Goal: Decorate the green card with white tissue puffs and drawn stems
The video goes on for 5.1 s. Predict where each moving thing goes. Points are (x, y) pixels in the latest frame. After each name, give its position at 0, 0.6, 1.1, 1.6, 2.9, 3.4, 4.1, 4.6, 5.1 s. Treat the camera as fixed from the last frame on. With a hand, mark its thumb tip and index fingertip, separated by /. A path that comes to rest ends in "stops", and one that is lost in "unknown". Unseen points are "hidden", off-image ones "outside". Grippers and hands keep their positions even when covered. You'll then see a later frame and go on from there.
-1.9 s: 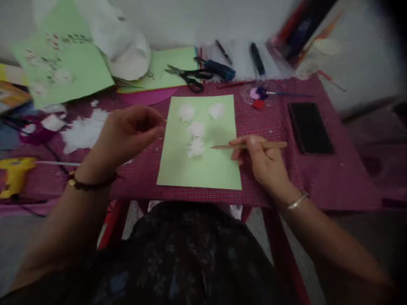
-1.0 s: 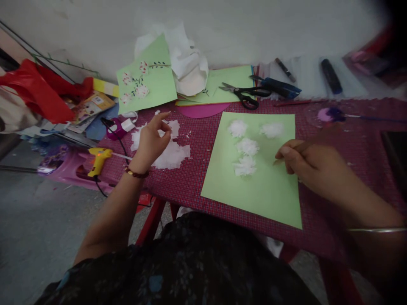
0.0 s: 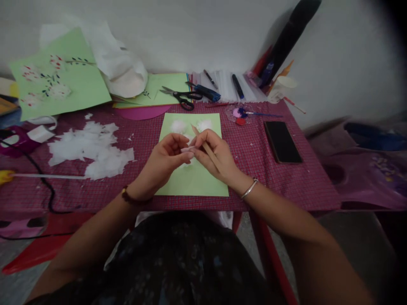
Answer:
pointed wooden stick: (206, 147) (211, 154) (211, 154) (211, 150) (196, 185) (197, 183) (212, 158) (217, 141) (218, 142)
small white tissue piece: (187, 150) (161, 131) (169, 147) (187, 158) (187, 154) (187, 155) hidden hidden hidden
left hand: (192, 151)/(186, 141) (163, 127)/(159, 128) (170, 145)/(171, 142) (183, 162)/(182, 162) (182, 149)/(179, 150) (181, 149)/(179, 151) (184, 161)/(183, 162) (152, 167)/(154, 170) (127, 158)/(137, 148)
right hand: (187, 147)/(200, 145) (194, 158)/(197, 161) (195, 156)/(196, 158) (196, 150)/(199, 153) (189, 180)/(191, 180) (191, 176)/(190, 178) (200, 158)/(197, 161) (211, 138)/(209, 144) (209, 139)/(208, 144)

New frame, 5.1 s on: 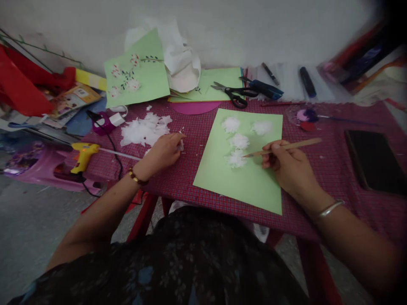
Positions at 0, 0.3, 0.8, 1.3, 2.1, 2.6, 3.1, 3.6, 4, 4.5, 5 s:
pointed wooden stick: (282, 148) (287, 147) (288, 149) (280, 157) (272, 160) (287, 177) (311, 171) (290, 165) (319, 165) (286, 176) (258, 185)
small white tissue piece: hidden hidden (183, 142) (247, 158) (225, 121) (229, 154) (236, 164) (249, 153) (266, 157) (244, 167) (239, 162)
left hand: (177, 150)/(186, 141) (174, 137)/(177, 136) (181, 145)/(181, 150) (246, 157)/(242, 158) (225, 126)/(222, 124) (230, 154)/(227, 155) (237, 165)/(234, 164) (243, 164)/(238, 165) (241, 162)/(237, 164) (241, 160)/(237, 161) (234, 139)/(230, 145)
right hand: (271, 143)/(266, 149) (275, 142)/(267, 146) (276, 143)/(265, 147) (260, 158)/(266, 156) (261, 167)/(262, 164) (270, 171)/(257, 176) (294, 162)/(281, 170) (276, 163)/(267, 162) (300, 156)/(290, 164) (268, 173)/(261, 173) (250, 181)/(245, 179)

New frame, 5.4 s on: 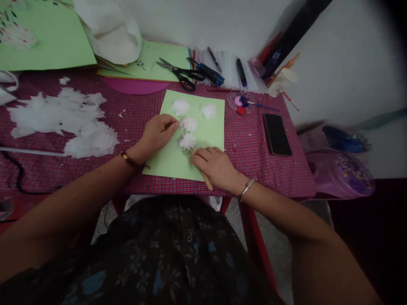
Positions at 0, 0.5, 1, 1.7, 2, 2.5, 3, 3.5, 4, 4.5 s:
pointed wooden stick: (201, 169) (232, 146) (216, 156) (199, 167) (199, 162) (223, 143) (216, 148) (226, 142) (212, 152) (200, 158)
left hand: (178, 124)/(176, 130) (180, 126)/(178, 128) (179, 127)/(177, 131) (185, 147)/(183, 146) (184, 145)/(184, 147) (183, 143)/(183, 145) (180, 142)/(185, 142) (184, 144)/(185, 146) (185, 141)/(182, 140) (183, 144)/(186, 147)
right hand: (196, 163)/(192, 162) (218, 141)/(214, 147) (196, 165)/(192, 165) (193, 162)/(190, 161) (194, 159)/(190, 160) (209, 139)/(204, 144) (203, 146)/(198, 150) (211, 139)/(206, 145) (199, 152)/(194, 155) (196, 162)/(191, 161)

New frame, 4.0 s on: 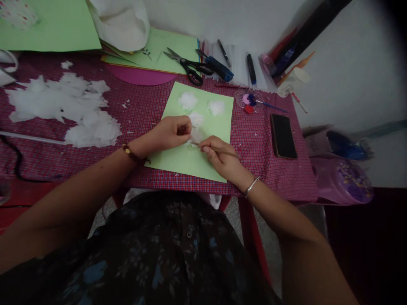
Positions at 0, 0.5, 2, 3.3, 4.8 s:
pointed wooden stick: (218, 150) (205, 155) (228, 124) (226, 128) (220, 139)
small white tissue piece: hidden hidden hidden (88, 118) (192, 140)
left hand: (189, 137)/(187, 135) (188, 140)/(191, 142) (101, 136)/(99, 137) (85, 123)/(69, 122) (190, 142)/(188, 139)
right hand: (204, 148)/(199, 151) (200, 159)/(195, 158) (209, 123)/(207, 130) (206, 126)/(205, 132) (209, 134)/(206, 139)

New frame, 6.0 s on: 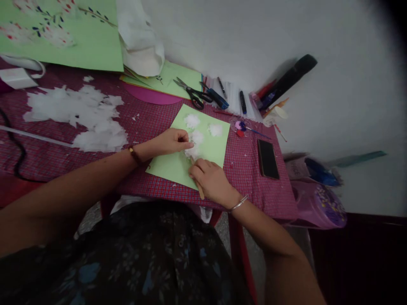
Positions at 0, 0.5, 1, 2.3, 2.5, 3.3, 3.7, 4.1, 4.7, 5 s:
pointed wooden stick: (196, 178) (199, 172) (226, 159) (233, 154) stops
small white tissue piece: hidden hidden hidden hidden hidden hidden hidden (139, 144) (136, 136) (138, 135)
left hand: (192, 147)/(185, 147) (187, 153)/(188, 152) (190, 152)/(196, 147) (150, 118)/(142, 118) (65, 86)/(63, 115) (105, 135)/(103, 121) (120, 132)/(117, 126) (135, 145)/(132, 148) (137, 132)/(133, 134) (138, 127)/(137, 130)
right hand: (191, 175)/(192, 175) (196, 173)/(192, 172) (218, 154)/(211, 159) (224, 147)/(218, 152) (224, 147)/(221, 150) (222, 147)/(218, 152) stops

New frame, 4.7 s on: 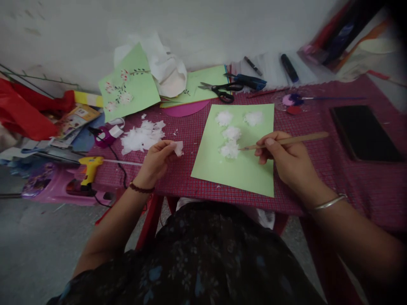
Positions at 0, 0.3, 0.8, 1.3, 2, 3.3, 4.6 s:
pointed wooden stick: (284, 142) (284, 142) (283, 142) (280, 143) (263, 146) (246, 168) (272, 145)
small white tissue piece: (178, 148) (180, 147) (173, 135) (187, 142) (219, 141) (229, 150) hidden
left hand: (177, 145)/(175, 147) (177, 140)/(177, 143) (174, 134)/(171, 135) (187, 139)/(183, 140) (220, 139)/(219, 139) (219, 140)/(220, 140) (171, 165)/(171, 161)
right hand: (264, 138)/(260, 145) (264, 138)/(260, 146) (263, 138)/(259, 146) (264, 137)/(261, 145) (248, 143)/(249, 150) (239, 169)/(238, 171) (257, 143)/(252, 152)

